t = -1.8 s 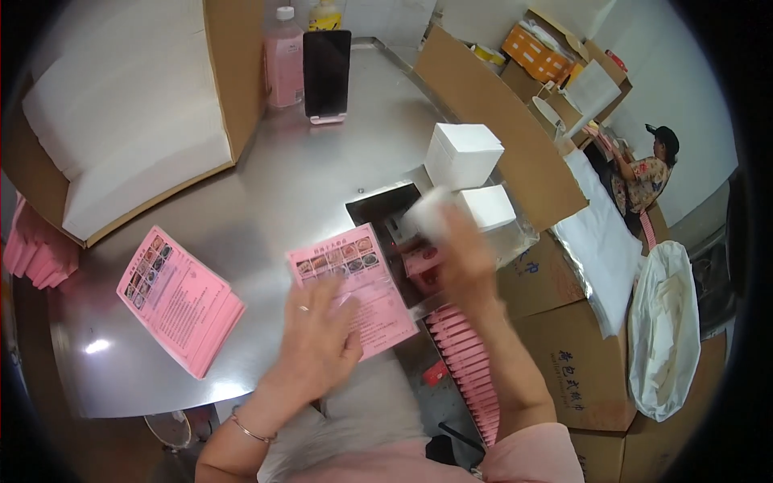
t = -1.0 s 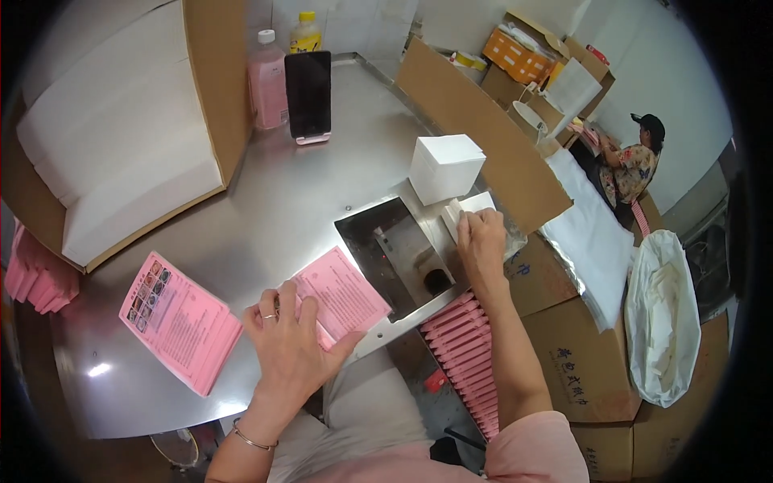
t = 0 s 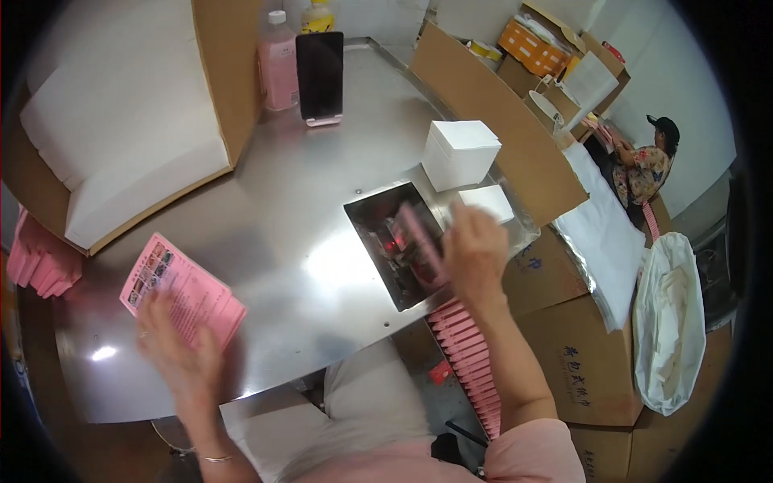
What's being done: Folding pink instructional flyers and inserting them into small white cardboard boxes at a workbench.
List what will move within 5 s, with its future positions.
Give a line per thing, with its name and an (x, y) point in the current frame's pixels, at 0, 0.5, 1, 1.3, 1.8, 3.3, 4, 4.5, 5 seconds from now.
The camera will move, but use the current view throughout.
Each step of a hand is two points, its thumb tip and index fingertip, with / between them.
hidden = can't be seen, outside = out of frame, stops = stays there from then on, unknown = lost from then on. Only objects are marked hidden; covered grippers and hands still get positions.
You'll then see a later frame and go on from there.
pink printed flyer: (420, 242) (431, 263) hidden hidden hidden hidden hidden hidden hidden
pink printed flyer: (176, 296) (368, 295) (332, 285) (330, 283) (368, 302) hidden hidden hidden hidden
pink printed flyer: hidden (183, 307) (183, 307) (183, 307) (183, 307) (176, 295) (319, 283) (323, 284) (367, 301)
small white tissue bundle: hidden (478, 200) (344, 267) hidden hidden hidden hidden hidden hidden
small white tissue bundle: hidden hidden hidden (475, 205) (418, 236) hidden hidden hidden hidden
small white tissue bundle: hidden hidden hidden hidden hidden (455, 135) (459, 134) (494, 210) (412, 274)
left hand: (199, 322)/(191, 310) (362, 338)/(368, 310) (348, 321)/(332, 275) (350, 310)/(326, 277) (354, 338)/(352, 296) (176, 313)/(172, 305) (328, 309)/(326, 300) (326, 305)/(324, 299) (365, 340)/(358, 303)
right hand: (445, 229)/(448, 225) (471, 223)/(471, 198) (386, 276)/(379, 262) (474, 216)/(480, 213) (428, 275)/(421, 252) (452, 141)/(461, 144) (460, 143)/(465, 152) (491, 224)/(497, 215) (415, 298)/(406, 270)

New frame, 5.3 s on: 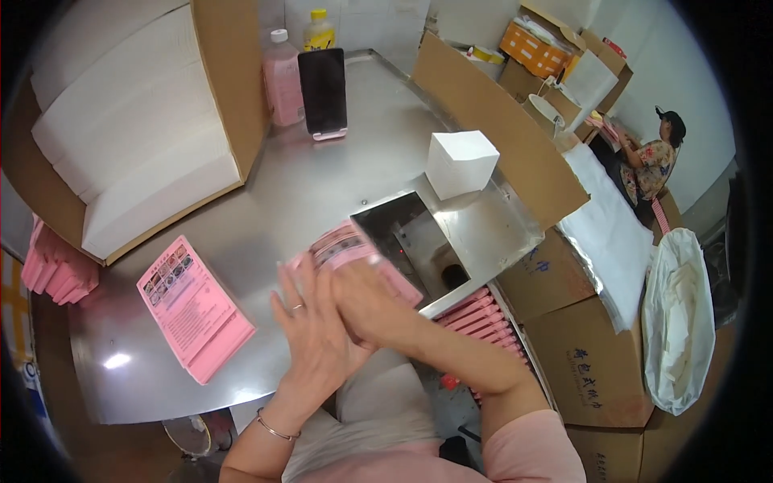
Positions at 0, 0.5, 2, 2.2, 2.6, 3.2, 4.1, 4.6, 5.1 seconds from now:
pink printed flyer: (353, 268) (351, 298) (402, 260) (416, 238) (437, 271) hidden hidden hidden hidden
pink printed flyer: (191, 304) (191, 304) (191, 304) (191, 304) (189, 302) (342, 291) (331, 288) (360, 260) (412, 233)
stack of white tissues: (461, 163) (452, 189) (469, 209) stops
small white tissue bundle: (387, 286) (352, 293) hidden hidden hidden hidden hidden hidden hidden
small white tissue bundle: hidden hidden hidden hidden (468, 194) (346, 329) hidden hidden hidden
left hand: (362, 330)/(325, 274) (366, 332)/(347, 290) outside (215, 447)/(214, 416) (185, 324)/(178, 309) (355, 347)/(336, 294) (344, 318)/(308, 288) (356, 328)/(354, 277) (238, 475)/(224, 462)
right hand: (340, 313)/(331, 293) (451, 198)/(459, 166) (405, 259)/(401, 249) (435, 259)/(429, 246) (467, 205)/(474, 195) (360, 356)/(346, 338) (479, 208)/(478, 196) (357, 283)/(356, 265) (429, 248)/(426, 232)

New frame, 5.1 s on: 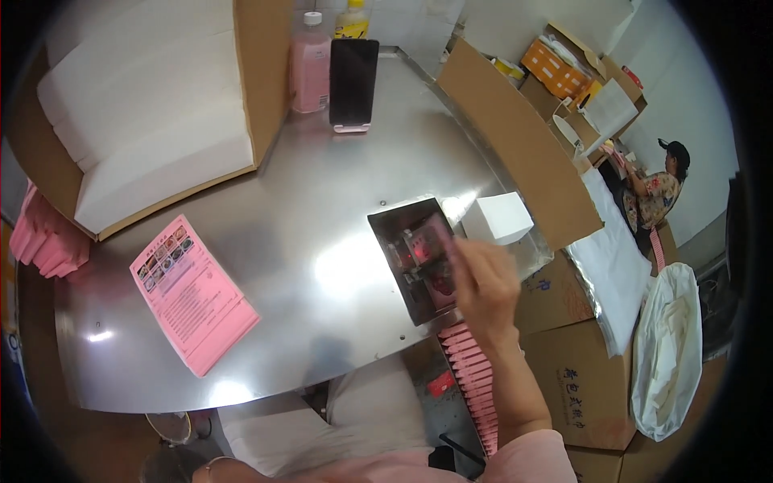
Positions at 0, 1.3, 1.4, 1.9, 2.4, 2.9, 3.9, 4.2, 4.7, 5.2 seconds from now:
pink printed flyer: (190, 291) (351, 295) (351, 295) (348, 278) (379, 254) (436, 246) hidden hidden hidden hidden
pink printed flyer: hidden (203, 289) (203, 289) (203, 289) (203, 289) (204, 286) (368, 267) (353, 287) (371, 298) (386, 254)
left hand: (239, 476)/(231, 465) (374, 342)/(360, 291) (372, 338)/(356, 291) (370, 328)/(345, 290) (362, 338)/(369, 278) (197, 313)/(193, 302) (383, 336)/(368, 272) (363, 318)/(344, 278) (369, 325)/(365, 297) (362, 333)/(376, 282)
right hand: (453, 260)/(453, 242) (420, 301)/(410, 273) (443, 278)/(444, 250) (502, 236)/(502, 216) (373, 286)/(377, 264) (491, 231)/(494, 235) (372, 298)/(365, 276) (482, 237)/(489, 229) (498, 233)/(496, 220) (381, 271)/(382, 254)

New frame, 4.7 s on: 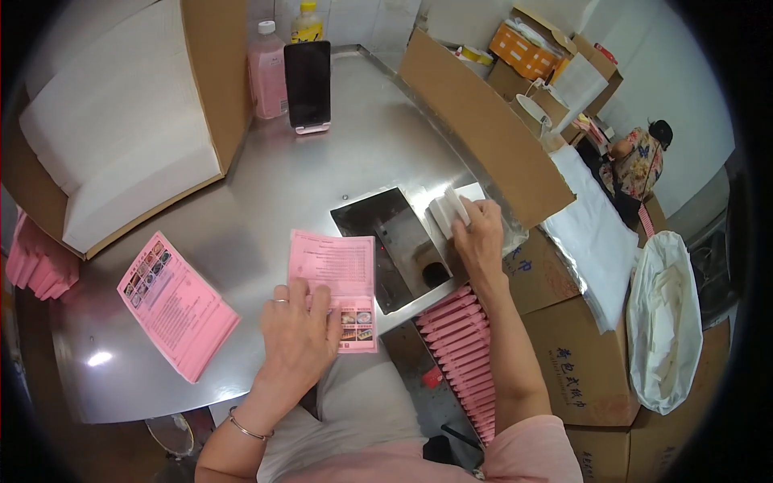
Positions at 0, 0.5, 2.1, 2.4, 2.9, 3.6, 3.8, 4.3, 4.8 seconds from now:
pink printed flyer: (333, 292) (345, 246) hidden hidden hidden hidden hidden hidden hidden
pink printed flyer: (174, 303) (174, 303) (318, 286) (340, 304) (357, 252) hidden hidden hidden hidden
small white tissue bundle: hidden hidden (457, 210) (436, 223) hidden hidden hidden hidden hidden
left hand: (336, 319)/(327, 292) (328, 328)/(333, 275) (340, 319)/(317, 281) (335, 338)/(330, 303) (344, 349)/(336, 294) (97, 184)/(55, 167) (69, 123)/(32, 126) (71, 104)/(39, 100) (68, 107)/(47, 92)
right hand: (462, 215)/(458, 201) (345, 264)/(345, 247) (454, 225)/(459, 211) (434, 246)/(430, 226) (353, 256)/(353, 243) (154, 115)/(189, 48) (157, 55)/(211, 10) (149, 59)/outside (146, 58)/(173, 7)

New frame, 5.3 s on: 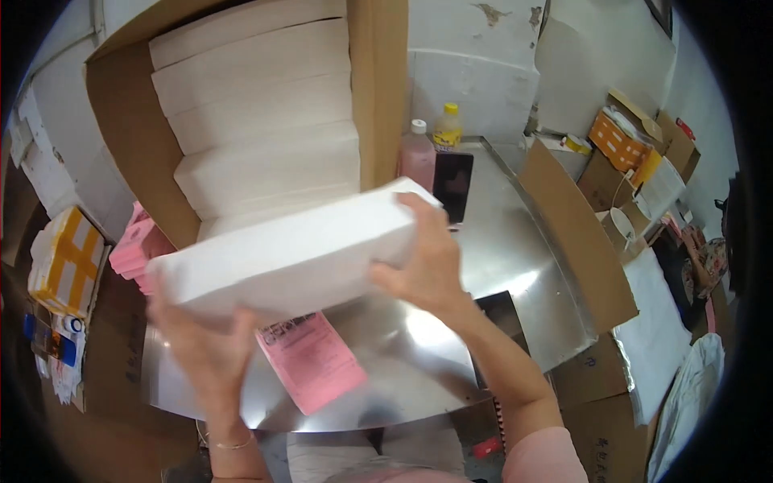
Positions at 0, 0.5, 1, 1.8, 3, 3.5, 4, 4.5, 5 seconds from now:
pink printed flyer: (308, 356) (308, 356) (308, 356) (308, 356) (308, 356) (308, 356) (308, 356) (300, 350) (438, 375)
long block of white tissues: (296, 257) (467, 259) (462, 259) (438, 259) (502, 243) (531, 275) (547, 264) stops
small white tissue bundle: hidden hidden hidden hidden hidden hidden hidden (566, 290) (511, 314)
left hand: (235, 304)/(162, 263) (422, 273)/(396, 238) (402, 261)/(373, 233) (389, 264)/(363, 248) (421, 240)/(423, 244) (485, 235)/(481, 243) (459, 318)/(466, 289) (282, 351)/(282, 348) (432, 396)/(436, 375)
right hand: (376, 260)/(400, 196) (522, 277)/(531, 247) (520, 277)/(535, 252) (480, 278)/(491, 248) (556, 252)/(565, 242) (581, 324)/(576, 307) (560, 315)/(574, 296) (557, 301)/(558, 302) (501, 351)/(505, 331)

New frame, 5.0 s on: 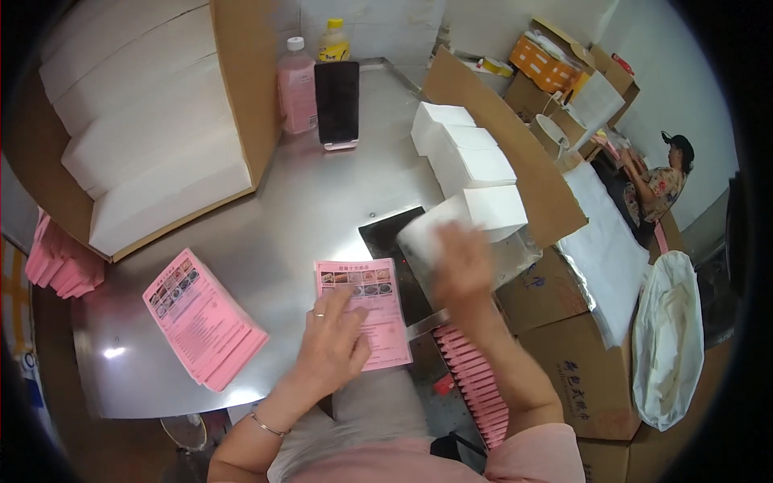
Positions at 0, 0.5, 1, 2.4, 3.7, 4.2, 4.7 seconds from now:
pink printed flyer: (362, 313) (353, 302) (366, 304) (440, 275) hidden hidden hidden
pink printed flyer: (199, 314) (199, 314) (199, 314) (313, 303) (364, 310) (362, 312) (371, 320)
small white tissue bundle: (435, 229) (354, 300) hidden hidden hidden hidden hidden
small white tissue bundle: hidden hidden hidden hidden (492, 203) (492, 207) (463, 224)
left hand: (362, 339)/(359, 314) (361, 337)/(343, 293) (368, 336)/(353, 310) (317, 344)/(324, 329) (369, 339)/(355, 310) (364, 335)/(346, 312) (356, 348)/(354, 319)
right hand: (431, 275)/(431, 250) (417, 277)/(415, 258) (492, 218)/(492, 209) (491, 221)/(495, 206) (492, 217)/(493, 214) (497, 219)/(496, 224) (461, 254)/(459, 223)

